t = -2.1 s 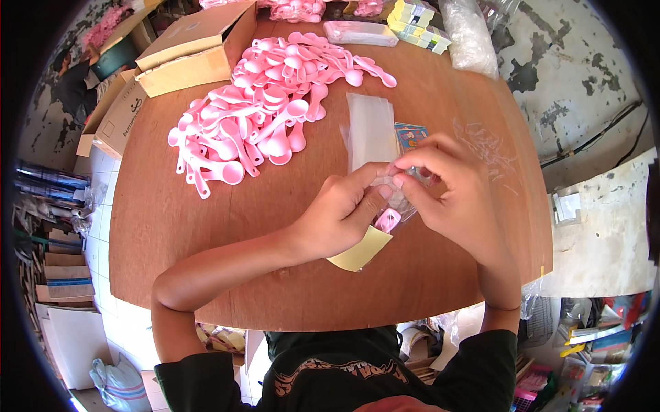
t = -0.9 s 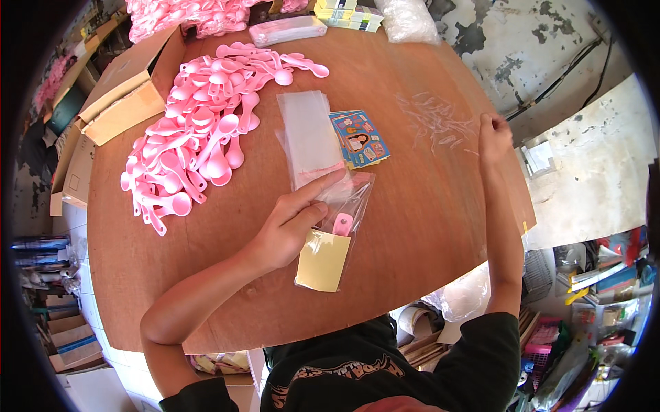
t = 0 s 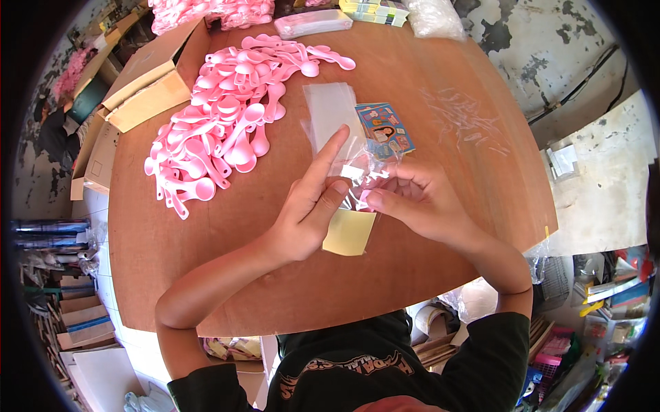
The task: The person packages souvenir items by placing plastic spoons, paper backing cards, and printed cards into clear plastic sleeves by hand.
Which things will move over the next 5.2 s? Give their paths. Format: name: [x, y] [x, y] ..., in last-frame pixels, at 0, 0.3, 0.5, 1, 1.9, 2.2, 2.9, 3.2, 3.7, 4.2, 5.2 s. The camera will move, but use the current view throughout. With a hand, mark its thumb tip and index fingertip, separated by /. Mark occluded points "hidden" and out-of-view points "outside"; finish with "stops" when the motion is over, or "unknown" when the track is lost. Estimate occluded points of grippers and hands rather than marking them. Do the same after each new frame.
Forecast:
clear sleeve packed with yellow-backed card and pink spoon: [353, 214] [347, 207] [342, 207] [344, 201] [336, 206] [329, 209] hidden hidden hidden hidden hidden
clear plastic sleeve: hidden hidden hidden hidden hidden hidden hidden [333, 135] [333, 136] [302, 145] [292, 148]
blue printed card with yellow back: [385, 129] [385, 129] [385, 129] [385, 129] [385, 129] [385, 129] [385, 129] [385, 129] [385, 129] [385, 129] [367, 155]
left hand: [345, 185]/[346, 132] [341, 173]/[347, 171] [334, 168]/[342, 168] [323, 174]/[334, 169] [329, 176]/[330, 167] [327, 206]/[335, 165] [245, 372]/[240, 357] [302, 386]/[307, 373] [297, 173]/[320, 151] [314, 175]/[308, 138] [298, 147]/[297, 125]
right hand: [373, 197]/[366, 187] [373, 177]/[366, 175] [372, 175]/[363, 172] [380, 178]/[369, 175] [362, 199]/[367, 186] [359, 199]/[363, 184] [350, 199]/[347, 170] [337, 196]/[341, 161] [341, 193]/[351, 153] [346, 200]/[342, 164] [381, 153]/[379, 153]

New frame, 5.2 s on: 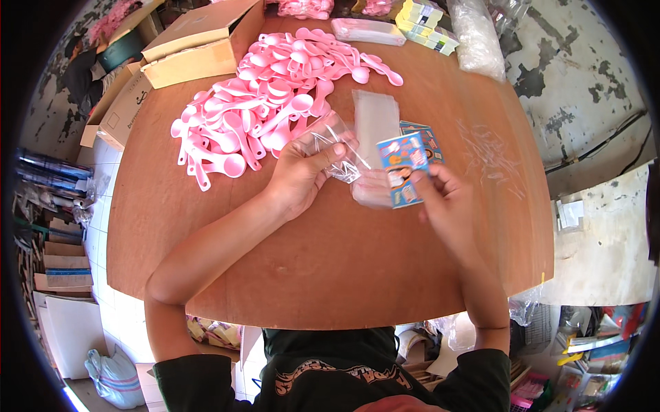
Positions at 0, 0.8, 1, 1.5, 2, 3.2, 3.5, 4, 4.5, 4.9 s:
clear plastic sleeve: [332, 146] [331, 149] [331, 149] [350, 176] [353, 165] [354, 197] [338, 185] [342, 182] [334, 180] [337, 180]
blue printed card with yellow back: [405, 170] [372, 190] [372, 190] [356, 183] [370, 178] [348, 183] [323, 155] [329, 152] [313, 150] [318, 151]
pink plastic spoon: [384, 70] [384, 70] [384, 70] [384, 70] [384, 70] [384, 70] [384, 70] [386, 69] [411, 82] [368, 256]
left hand: [342, 147]/[342, 125] [343, 153]/[339, 127] [341, 151]/[338, 127] [365, 178]/[371, 160] [366, 180]/[380, 172] [367, 187]/[390, 183] [332, 148]/[353, 144] [325, 125]/[360, 148] [300, 116]/[346, 145] [303, 117]/[347, 144]
right hand: [418, 171]/[415, 172] [382, 192]/[377, 192] [382, 191]/[376, 191] [370, 202]/[370, 190] [385, 193]/[385, 177] [379, 208]/[389, 198] [375, 247]/[369, 247] [391, 72]/[391, 67] [410, 88]/[406, 42] [399, 283]/[392, 279]

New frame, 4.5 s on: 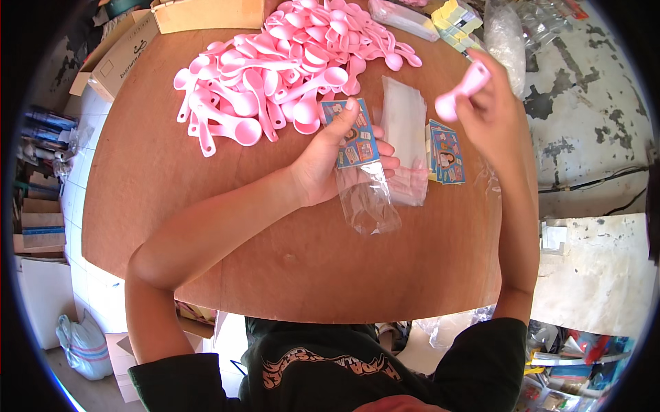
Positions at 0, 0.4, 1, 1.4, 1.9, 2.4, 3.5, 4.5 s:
clear plastic sleeve: [360, 168] [363, 168] [365, 166] [372, 171] [446, 200] [398, 227] [371, 230] [368, 216]
blue printed card with yellow back: [350, 133] [353, 135] [353, 135] [360, 139] [406, 196] [380, 249] [348, 247] [353, 234]
pink plastic spoon: [463, 91] [383, 252] [387, 209] [379, 172] [454, 207] [415, 219] [395, 215] [387, 200]
left hand: [345, 93]/[381, 134] [346, 95]/[382, 134] [340, 94]/[379, 132] [354, 102]/[390, 142] [401, 155]/[409, 114] [419, 201]/[423, 199] [390, 194]/[403, 181] [387, 170]/[404, 149]
right hand: [460, 96]/[471, 52] [411, 284]/[409, 281] [405, 250]/[403, 250] [401, 206]/[403, 209] [500, 188]/[484, 168] [434, 173]/[438, 153] [420, 182]/[427, 182] [522, 198]/[522, 192]

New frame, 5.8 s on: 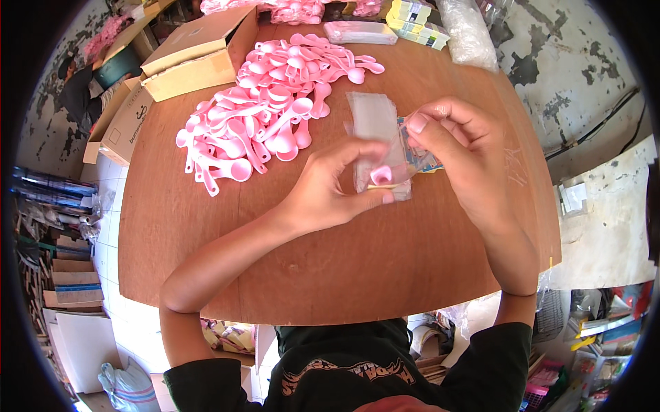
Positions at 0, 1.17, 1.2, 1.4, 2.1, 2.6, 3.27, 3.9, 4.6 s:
clear plastic sleeve: [388, 173] [386, 220] [386, 220] [383, 217] [374, 218] [244, 358] hidden hidden hidden
blue printed card with yellow back: [382, 187] [385, 233] [385, 232] [382, 228] [371, 229] hidden hidden hidden hidden
pink plastic spoon: [382, 176] [377, 195] [376, 194] [375, 194] [372, 189] hidden hidden hidden hidden
left hand: [388, 195]/[387, 146] [370, 184]/[382, 180] [369, 185]/[381, 181] [365, 189]/[378, 184] [370, 202]/[371, 186] [243, 370]/[258, 352] [315, 322]/[329, 307] [380, 186]/[376, 165] [384, 196]/[382, 166]
right hand: [412, 125]/[409, 126] [412, 186]/[405, 179] [412, 188]/[405, 182] [413, 186]/[406, 186] [394, 204]/[401, 191] [442, 196]/[442, 178] [371, 148]/[371, 145] [346, 129]/[356, 122] [340, 108]/[348, 105]

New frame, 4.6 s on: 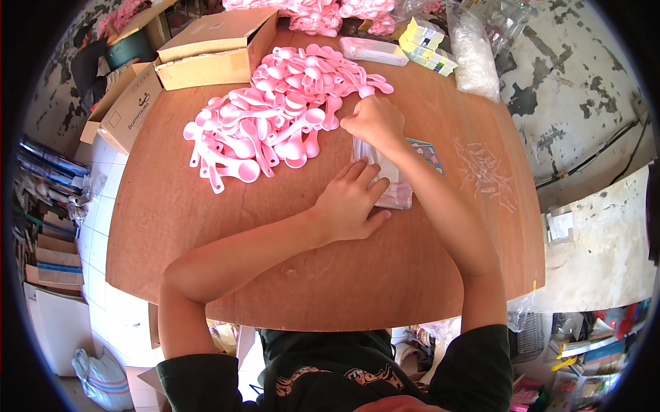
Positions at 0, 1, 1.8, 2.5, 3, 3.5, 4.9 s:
clear plastic sleeve: hidden hidden hidden hidden [344, 124] [341, 92] [385, 199]
left hand: [385, 212]/[385, 183] [331, 136]/[339, 138] [343, 137]/[351, 119] [345, 144]/[353, 110] [330, 84]/[339, 70] [322, 73]/[350, 63] [391, 204]/[398, 192]
right hand: [350, 123]/[357, 121] [375, 144]/[357, 144] [375, 159]/[353, 158] [378, 163]/[360, 164] [381, 159]/[360, 160] [380, 139]/[376, 115] [432, 165]/[423, 163]

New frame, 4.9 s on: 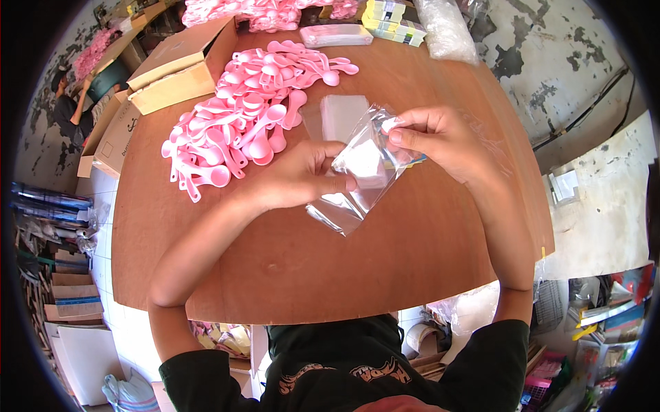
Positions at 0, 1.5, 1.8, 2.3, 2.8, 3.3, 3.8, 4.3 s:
clear plastic sleeve: [356, 180] [415, 211] [433, 209] stops
clear plastic sleeve: [371, 149] [453, 168] [385, 149] [294, 171] [304, 175] [300, 152] [304, 152] [319, 159]
blue printed card with yellow back: [396, 130] [396, 130] [396, 130] [398, 140] [406, 131] [354, 194] [344, 198] [347, 195]
left hand: [355, 185]/[364, 171] [384, 268]/[397, 240] [427, 243]/[445, 193] [290, 148]/[295, 135] [312, 170]/[293, 137] [304, 145]/[265, 103] [317, 157]/[279, 113] [332, 172]/[300, 126]
right hand: [390, 136]/[383, 136] [503, 159]/[497, 163] [397, 141]/[386, 151] [400, 142]/[418, 128] [413, 134]/[418, 126] [363, 191]/[358, 195] [356, 197]/[348, 199] [358, 195]/[351, 198]

